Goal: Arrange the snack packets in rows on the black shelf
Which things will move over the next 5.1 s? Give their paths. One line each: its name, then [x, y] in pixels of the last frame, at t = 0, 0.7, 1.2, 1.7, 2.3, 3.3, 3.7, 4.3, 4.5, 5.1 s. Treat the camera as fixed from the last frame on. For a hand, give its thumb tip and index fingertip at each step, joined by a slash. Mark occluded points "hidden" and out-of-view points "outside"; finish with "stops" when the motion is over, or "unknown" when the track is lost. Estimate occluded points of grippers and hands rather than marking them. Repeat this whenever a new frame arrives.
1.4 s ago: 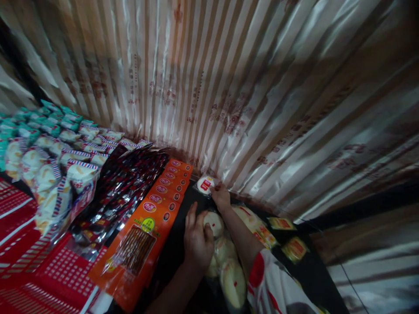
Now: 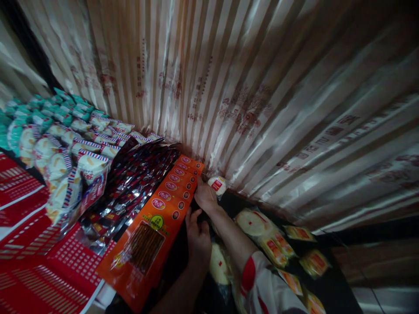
round white wrapped cake with red label: [217, 186] [217, 186] [217, 186] [217, 186] [217, 186] [217, 186] [217, 186] [217, 190] [215, 189] [209, 181]
left hand: [202, 223]/[202, 211] [200, 223]/[196, 209] [202, 223]/[196, 208] [201, 224]/[197, 210] [202, 223]/[196, 210] [201, 221]/[197, 214] [206, 229]/[211, 223] [208, 232]/[217, 227] [210, 227]/[218, 222] [209, 225]/[217, 221]
right hand: [197, 188]/[195, 179] [201, 190]/[191, 180] [190, 191]/[181, 180] [207, 186]/[201, 176] [198, 203]/[189, 196] [201, 206]/[189, 197] [223, 215]/[214, 208] [227, 201]/[223, 191] [218, 192]/[222, 180] [213, 184]/[214, 173]

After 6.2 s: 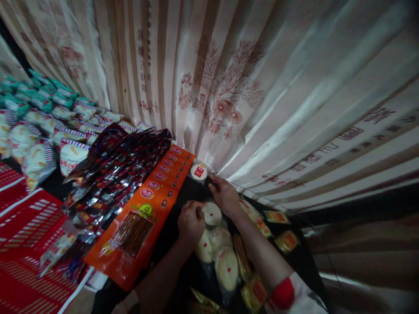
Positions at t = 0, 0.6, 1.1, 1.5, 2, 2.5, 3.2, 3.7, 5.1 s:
round white wrapped cake with red label: [211, 214] [210, 211] [207, 201] [199, 196] [199, 185] [197, 176] stops
round white wrapped cake with red label: [227, 268] [227, 268] [227, 268] [227, 268] [227, 268] [227, 268] [227, 268] [224, 266] outside
left hand: [198, 212]/[205, 209] [197, 211]/[205, 207] [198, 204]/[195, 192] [196, 199]/[193, 195] [195, 202]/[189, 191] [202, 206]/[199, 191] [196, 209]/[202, 200] [205, 254]/[213, 249] outside
right hand: [211, 186]/[211, 179] [209, 214]/[205, 207] [215, 205]/[205, 197] [209, 196]/[211, 187] [205, 185]/[205, 179] [204, 176]/[205, 169] [209, 179]/[211, 172] [239, 278]/[228, 257] outside

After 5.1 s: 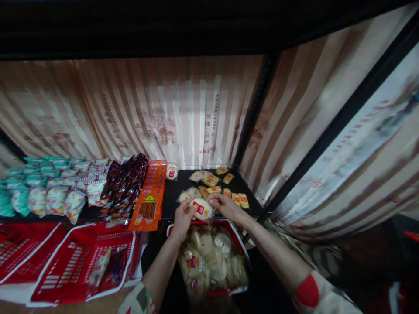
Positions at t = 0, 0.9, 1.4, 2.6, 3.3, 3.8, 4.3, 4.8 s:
round white wrapped cake with red label: [202, 209] [175, 179] [173, 175] [173, 176] [173, 176] [173, 176] hidden hidden
round white wrapped cake with red label: [193, 193] hidden hidden [193, 192] [199, 193] [182, 186] [173, 180] [174, 181]
left hand: [197, 204]/[194, 200] [176, 191]/[176, 181] [174, 186]/[175, 177] [196, 202]/[202, 197] [193, 191]/[197, 189] [176, 188]/[175, 181] [173, 187]/[174, 180] [172, 187]/[175, 181]
right hand: [208, 202]/[209, 203] [178, 177]/[179, 177] [176, 175]/[177, 174] [203, 199]/[198, 197] [203, 197]/[201, 192] [188, 185]/[188, 186] [177, 180]/[177, 181] [178, 179]/[179, 179]

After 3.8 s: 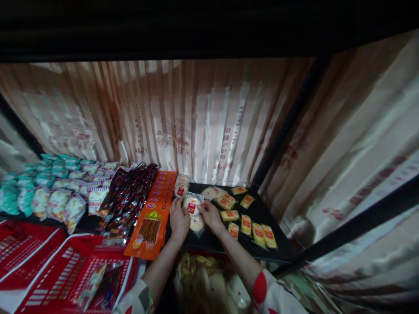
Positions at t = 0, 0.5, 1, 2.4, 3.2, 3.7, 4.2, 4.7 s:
round white wrapped cake with red label: [192, 207] [181, 195] [182, 195] [181, 195] [181, 195] [181, 195] hidden hidden
round white wrapped cake with red label: [196, 222] [196, 222] [196, 222] [203, 254] [195, 240] [182, 207] [181, 202] [181, 201]
left hand: [184, 209]/[184, 198] [180, 204]/[183, 196] [179, 204]/[184, 197] [199, 257]/[204, 247] [189, 229]/[189, 231] [182, 218]/[183, 206] [181, 212]/[183, 201] [183, 213]/[183, 201]
right hand: [199, 206]/[199, 206] [186, 195]/[186, 196] [187, 194]/[189, 193] [209, 253]/[202, 240] [202, 237]/[203, 236] [188, 206]/[188, 205] [187, 199]/[188, 200] [191, 201]/[191, 199]

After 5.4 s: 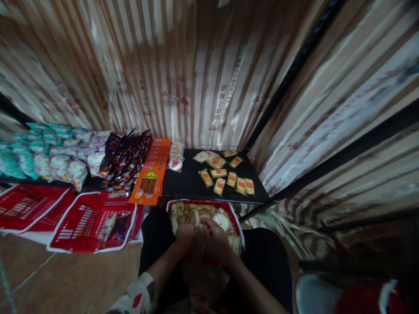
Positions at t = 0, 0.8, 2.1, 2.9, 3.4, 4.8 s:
round white wrapped cake with red label: hidden [194, 222] [191, 203] [185, 198] [178, 178] [175, 165]
left hand: [196, 224]/[193, 212] [197, 231]/[195, 217] [192, 213]/[190, 199] [182, 195]/[186, 199] [171, 175]/[168, 168] [175, 177]/[175, 167]
right hand: [207, 225]/[201, 220] [199, 217]/[198, 217] [197, 205]/[195, 204] [189, 197]/[188, 183] [181, 176]/[182, 177] [179, 166]/[182, 163]

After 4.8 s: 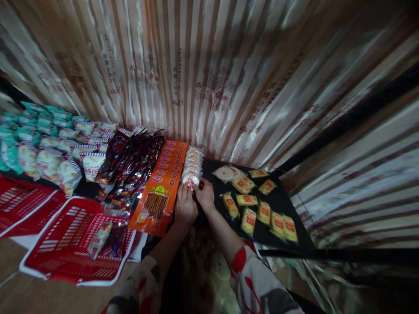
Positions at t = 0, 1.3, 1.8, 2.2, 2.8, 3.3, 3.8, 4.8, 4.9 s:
round white wrapped cake with red label: hidden outside outside [209, 263] [193, 199] [190, 190] [190, 187] [189, 192] [189, 192]
left hand: [191, 199]/[192, 185] [199, 311]/[207, 292] [214, 284]/[216, 268] [201, 246]/[200, 239] [191, 217]/[194, 200] [189, 206]/[192, 192] [190, 204]/[192, 189] [190, 269]/[193, 265] [189, 267]/[192, 267]
right hand: [196, 184]/[199, 179] [220, 302]/[219, 281] [234, 291]/[229, 259] [213, 259]/[216, 251] [198, 198]/[199, 198] [196, 189]/[195, 186] [195, 188]/[196, 185] [213, 292]/[209, 272] [222, 292]/[218, 273]

